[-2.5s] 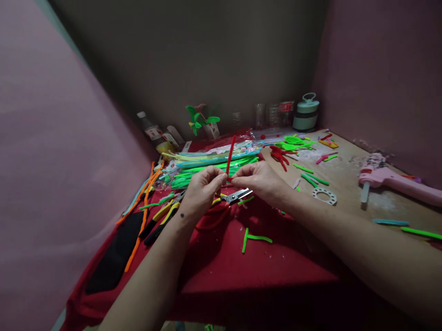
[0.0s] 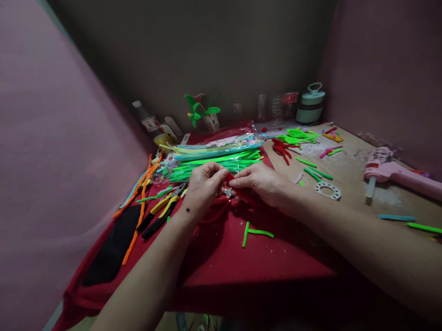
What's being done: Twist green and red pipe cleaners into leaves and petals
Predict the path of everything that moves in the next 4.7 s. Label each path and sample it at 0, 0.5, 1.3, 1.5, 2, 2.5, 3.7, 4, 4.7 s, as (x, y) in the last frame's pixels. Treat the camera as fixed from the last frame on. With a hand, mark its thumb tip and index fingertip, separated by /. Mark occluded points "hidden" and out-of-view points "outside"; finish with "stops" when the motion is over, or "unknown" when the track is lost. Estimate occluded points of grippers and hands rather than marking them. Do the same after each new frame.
left hand: (230, 171)/(226, 176) (226, 164)/(227, 169) (233, 173)/(227, 179) (231, 171)/(225, 178) (224, 164)/(228, 168) (228, 168)/(225, 171) (230, 173)/(226, 178) (229, 173)/(225, 177) (235, 175)/(228, 183)

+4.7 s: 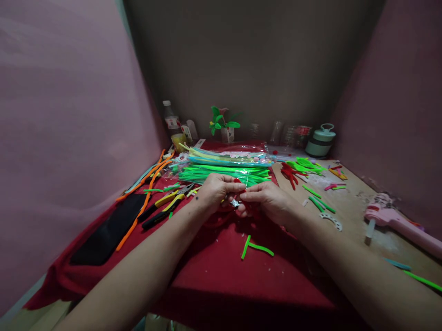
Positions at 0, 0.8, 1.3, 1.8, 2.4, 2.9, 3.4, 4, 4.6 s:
red pipe cleaner petal: (242, 191) (243, 194) (251, 193) (258, 188) (257, 180) (255, 177) (254, 177) (254, 178) (258, 179)
left hand: (248, 187)/(240, 192) (247, 184)/(239, 186) (246, 178)/(246, 174) (252, 195)/(258, 196) (250, 188)/(246, 190) (249, 188)/(248, 192) (248, 191)/(247, 195) (247, 190)/(247, 193) (251, 193)/(248, 197)
right hand: (240, 199)/(239, 203) (241, 199)/(245, 200) (248, 185)/(249, 184) (251, 180)/(258, 179) (250, 180)/(254, 181) (251, 182)/(252, 184) (250, 183)/(250, 187) (253, 186)/(249, 188) (254, 188)/(253, 187)

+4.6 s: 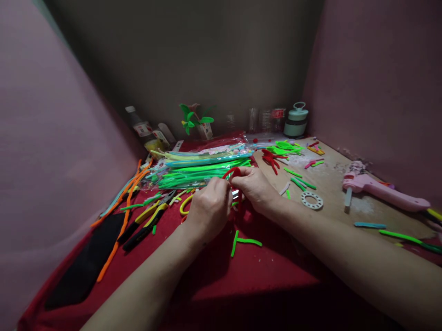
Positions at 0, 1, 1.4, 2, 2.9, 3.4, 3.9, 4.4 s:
red pipe cleaner petal: (234, 173) (231, 174) (230, 175) (233, 176) (232, 175) (234, 178) (235, 179) (223, 167)
left hand: (230, 190)/(228, 194) (232, 185)/(226, 183) (232, 187)/(223, 175) (232, 192)/(230, 169) (234, 189)/(228, 189) (231, 182)/(228, 187) (234, 184)/(231, 189) (220, 174)/(217, 176)
right hand: (232, 184)/(231, 183) (231, 183)/(229, 185) (225, 178)/(226, 185) (229, 176)/(230, 176) (226, 178)/(228, 180) (232, 168)/(234, 173) (231, 168)/(238, 173) (223, 185)/(232, 185)

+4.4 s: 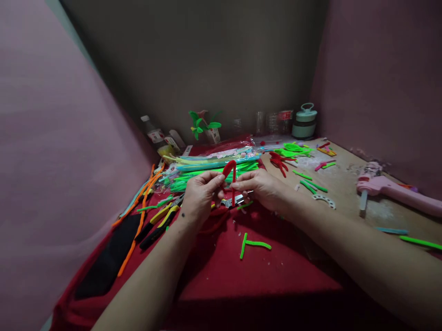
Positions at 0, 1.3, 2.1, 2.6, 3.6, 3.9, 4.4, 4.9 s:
red pipe cleaner petal: (231, 170) (230, 172) (241, 176) (239, 180) (238, 178) (239, 182) stops
left hand: (228, 177)/(225, 179) (233, 185)/(232, 180) (234, 189)/(236, 191) (242, 186)/(241, 191) (241, 185)/(239, 196) (245, 189)/(237, 199) (241, 187)/(237, 198) (242, 191)/(239, 200)
right hand: (231, 188)/(240, 188) (232, 179)/(234, 183) (240, 168)/(246, 172) (236, 172)/(241, 177) (239, 170)/(243, 174) (235, 173)/(244, 181) (236, 172)/(239, 176) (235, 169)/(242, 178)

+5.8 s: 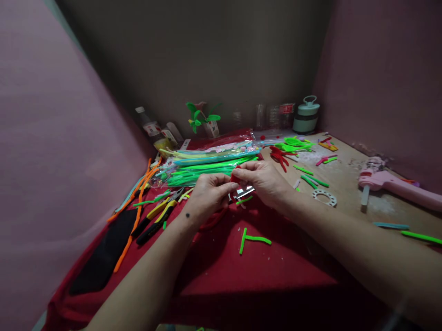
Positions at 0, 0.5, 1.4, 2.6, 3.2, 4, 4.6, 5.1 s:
red pipe cleaner petal: (235, 177) (236, 175) (237, 171) (225, 177) (221, 173) (225, 176) (228, 178) (225, 175)
left hand: (241, 184)/(237, 191) (242, 187)/(238, 188) (234, 184)/(234, 184) (230, 177)/(229, 178) (230, 177)/(230, 179) (230, 183)/(231, 188) (231, 186)/(234, 190) (231, 182)/(232, 185)
right hand: (231, 172)/(237, 179) (232, 172)/(239, 181) (229, 178)/(238, 184) (229, 192)/(234, 196) (230, 182)/(232, 185) (236, 185)/(234, 187) (238, 186)/(236, 188) (234, 191)/(229, 191)

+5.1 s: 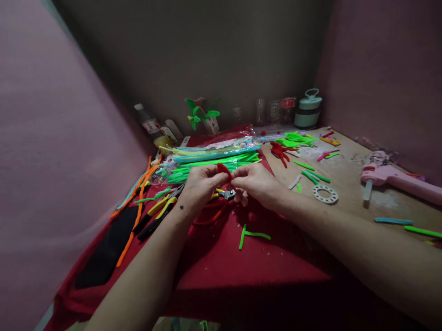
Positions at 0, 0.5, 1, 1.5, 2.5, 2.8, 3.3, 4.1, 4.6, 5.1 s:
red pipe cleaner petal: (224, 171) (225, 173) (226, 173) (228, 177) (228, 178) (229, 175) (236, 173) (243, 159) (241, 163) (245, 161)
left hand: (230, 177)/(231, 181) (231, 172)/(228, 179) (233, 175)/(231, 178) (229, 169)/(231, 175) (225, 168)/(228, 177) (226, 166)/(229, 176) (239, 184)/(235, 183) (237, 171)/(237, 174) (247, 179)/(243, 183) (249, 194)/(242, 194)
right hand: (234, 187)/(229, 187) (233, 186)/(232, 191) (226, 185)/(231, 191) (226, 184)/(234, 190) (225, 185)/(234, 192) (227, 184)/(235, 188) (230, 175)/(237, 182) (238, 159)/(241, 162) (235, 166)/(240, 171) (239, 161)/(247, 166)

